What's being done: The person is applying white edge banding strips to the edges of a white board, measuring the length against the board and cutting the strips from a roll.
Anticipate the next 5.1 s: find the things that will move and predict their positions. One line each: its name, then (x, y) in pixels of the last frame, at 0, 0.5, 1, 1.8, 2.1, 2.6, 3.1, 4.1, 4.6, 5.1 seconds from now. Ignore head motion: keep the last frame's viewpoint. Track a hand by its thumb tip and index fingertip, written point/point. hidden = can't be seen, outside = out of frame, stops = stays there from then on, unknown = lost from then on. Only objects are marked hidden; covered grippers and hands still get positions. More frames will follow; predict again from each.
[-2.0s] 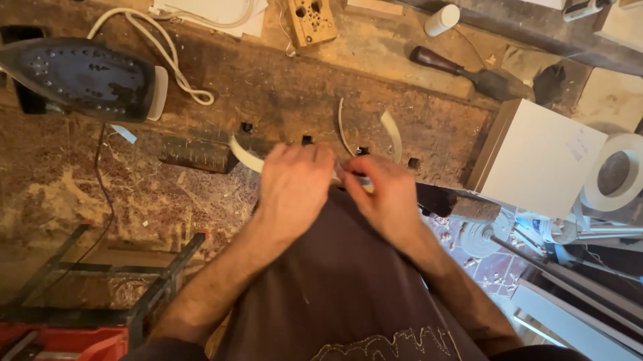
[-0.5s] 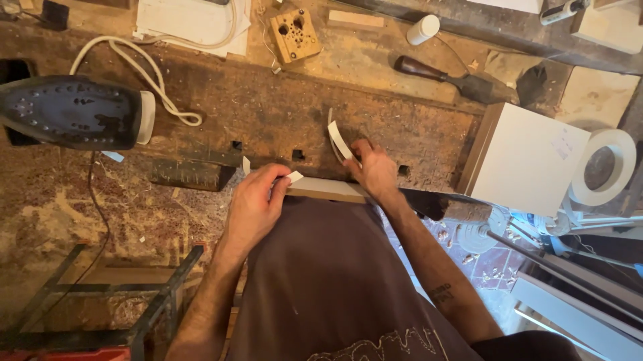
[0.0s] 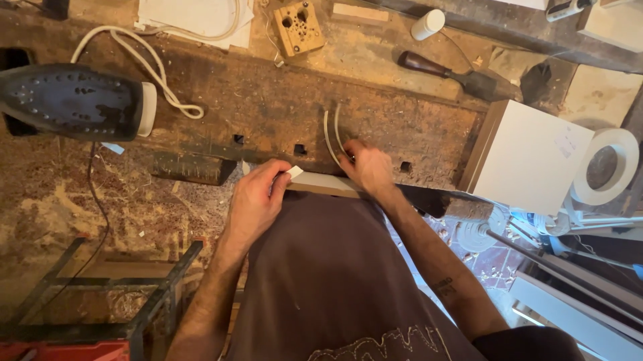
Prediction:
white board with a raw edge: (325, 185) (325, 185) (325, 185) (325, 185) (325, 185) (325, 185) (325, 185) (381, 160) (381, 178) (360, 191)
roll of white edge banding: (605, 166) (605, 166) (605, 166) (605, 166) (605, 166) (605, 166) (605, 166) outside (554, 160) (546, 162)
short white edge banding strip: (289, 174) (318, 175) (351, 193) (362, 152) outside outside outside stops
short white edge banding strip: (339, 138) (359, 142) stops
left hand: (291, 175)/(293, 170) (315, 180)/(321, 164) (327, 185)/(319, 183) (338, 131)/(340, 128) (310, 112)/(313, 106) (299, 153)/(303, 147) (307, 148)/(308, 146) (317, 149)/(316, 148) (314, 161)/(316, 156) (309, 176)/(311, 171)
right hand: (341, 160)/(347, 150) (335, 171)/(337, 158) (383, 199)/(388, 200) (405, 160)/(406, 155) outside outside (561, 34)/(562, 37) (597, 174)/(619, 176) (505, 183)/(537, 179) (595, 207)/(592, 197)

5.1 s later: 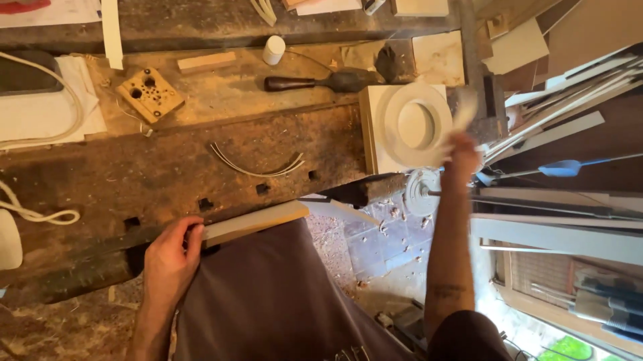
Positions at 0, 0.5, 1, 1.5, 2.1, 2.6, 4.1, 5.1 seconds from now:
white board with a raw edge: (251, 222) (253, 230) (233, 234) (205, 240) stops
roll of white edge banding: (415, 123) (414, 130) (388, 137) (392, 134) (394, 130) (396, 128) (399, 127) (394, 138)
left hand: (200, 229)/(202, 223) (212, 231)/(216, 226) (229, 238)/(225, 235) (204, 248)/(197, 240) (205, 245)/(193, 248) (199, 240)/(192, 243) (235, 222)/(221, 204) (293, 234)/(280, 234)
right hand: (458, 144)/(453, 138) outside (266, 216)/(273, 206) (301, 214)/(304, 209) (301, 216)/(306, 217) (305, 211)/(309, 214) (312, 209)/(313, 209) (305, 219)/(305, 223)

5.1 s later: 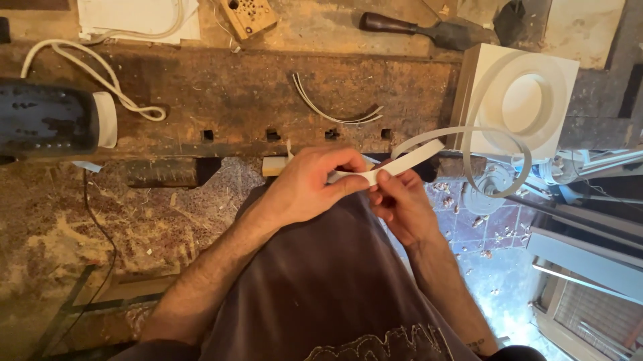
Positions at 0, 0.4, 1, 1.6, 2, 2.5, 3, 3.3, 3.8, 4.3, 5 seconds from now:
short white edge banding strip: hidden hidden (289, 152) (313, 93) (318, 90) stops
left hand: (374, 180)/(359, 177) (377, 184)/(366, 184) (371, 165)/(359, 175) (377, 110)/(377, 108) (347, 162)/(347, 165) (260, 169)/(255, 167) (266, 168)/(261, 171) (264, 170)/(260, 167) (265, 168)/(261, 170) (362, 174)/(360, 140) (365, 155)/(360, 163)
right hand: (380, 172)/(377, 178) (385, 178)/(380, 185) (394, 171)/(404, 177) (427, 170)/(428, 170) (369, 163)/(367, 160) (375, 168)/(379, 164) (375, 167)/(378, 167) (374, 167)/(376, 167) (373, 167)/(376, 173) (396, 174)/(396, 165) (378, 172)/(384, 170)

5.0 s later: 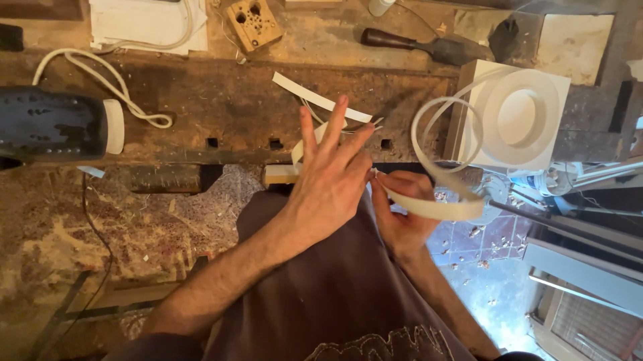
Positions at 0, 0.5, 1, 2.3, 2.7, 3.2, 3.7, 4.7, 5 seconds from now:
roll of white edge banding: (518, 115) (519, 105) (540, 98) (539, 104) (537, 104) (535, 107) (534, 108) (527, 108) (532, 105)
short white edge banding strip: (347, 131) (347, 131) (347, 131) (347, 131) (347, 131) (347, 131) (346, 107) outside outside
short white edge banding strip: (347, 133) (347, 133) (347, 133) (347, 133) (347, 133) (347, 133) (347, 108) outside outside
short white edge banding strip: (320, 100) (320, 100) (320, 100) (297, 92) (336, 104) (338, 107) (329, 123) outside outside
short white edge banding strip: (304, 146) (287, 66) (357, 51) (315, 100) (335, 102) (337, 106) (328, 122) outside outside
left hand: (365, 163)/(360, 171) (352, 90)/(343, 114) (401, 91)/(413, 94) (332, 107)/(336, 103) (350, 111)/(358, 107) (341, 118)/(349, 111) (334, 133)/(340, 127) outside outside
right hand: (377, 179)/(382, 177) (513, 156)/(511, 164) (446, 160)/(442, 154) (442, 154)/(440, 151) (446, 152)/(443, 147) (442, 155)/(440, 152) (444, 157)/(440, 154) (409, 187)/(403, 183) (415, 178)/(406, 176)

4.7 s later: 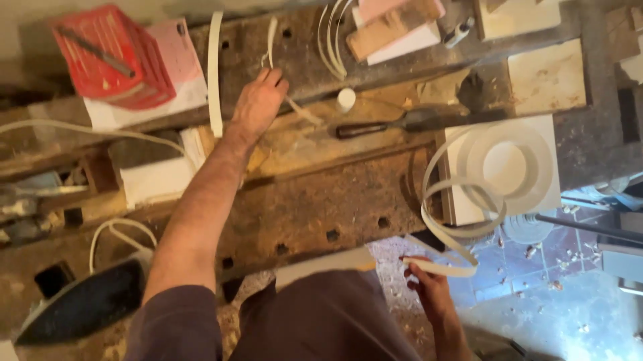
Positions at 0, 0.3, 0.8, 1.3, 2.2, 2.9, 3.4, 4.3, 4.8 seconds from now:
white board with a raw edge: (325, 266) (325, 266) (325, 266) (325, 266) (325, 266) (325, 266) (325, 266) (325, 266) (345, 261)
short white edge banding strip: (281, 98) (279, 83) (274, 81) (258, 53) stops
short white edge banding strip: (281, 100) (279, 85) (273, 83) (255, 54) stops
short white edge banding strip: (275, 85) (277, 59) (272, 55) (293, 55) (293, 55) (296, 47) (285, 53) (269, 60) (269, 60)
short white edge banding strip: (276, 84) (278, 58) (273, 54) (295, 55) (295, 55) (299, 47) (287, 52) (271, 60) (271, 60)
left hand: (278, 95)/(280, 89) (270, 74)/(284, 58) (272, 67)/(276, 37) (269, 64)/(262, 52) (289, 63)/(268, 55) (293, 38)/(283, 34) (296, 58)/(293, 58) (356, 201)/(345, 199) (350, 278)/(338, 258)
right hand: (412, 265)/(406, 260) (414, 256)/(406, 253) (411, 247)/(404, 246) (411, 246)/(403, 246) (410, 242)/(402, 242) (414, 243)/(407, 243) (415, 243)/(408, 244) (460, 235)/(458, 227) outside

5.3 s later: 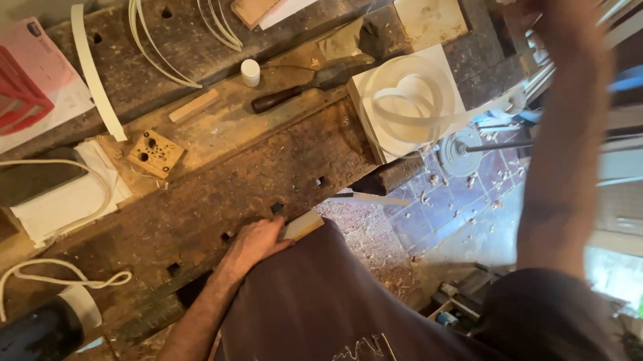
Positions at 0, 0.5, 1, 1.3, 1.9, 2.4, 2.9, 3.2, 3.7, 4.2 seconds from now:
white board with a raw edge: (299, 228) (289, 241) (299, 252) (333, 251) (356, 229) (368, 221) (382, 203) (362, 206) stops
left hand: (294, 245)/(281, 231) (256, 263)/(242, 265) (270, 281)/(260, 277) (309, 264)/(301, 261) (343, 228)/(337, 225) (348, 207)/(345, 211) (356, 221)/(351, 221) (329, 270)/(326, 269) (297, 321)/(299, 319) (246, 313)/(247, 314)
right hand: outside/(492, 17) (319, 210)/(323, 216) (342, 253)/(341, 250) (377, 260)/(373, 261) (391, 234)/(387, 232) (401, 212)/(397, 214) (415, 208)/(416, 198) (403, 198)/(407, 185) (390, 176)/(396, 173) (371, 156)/(408, 129)

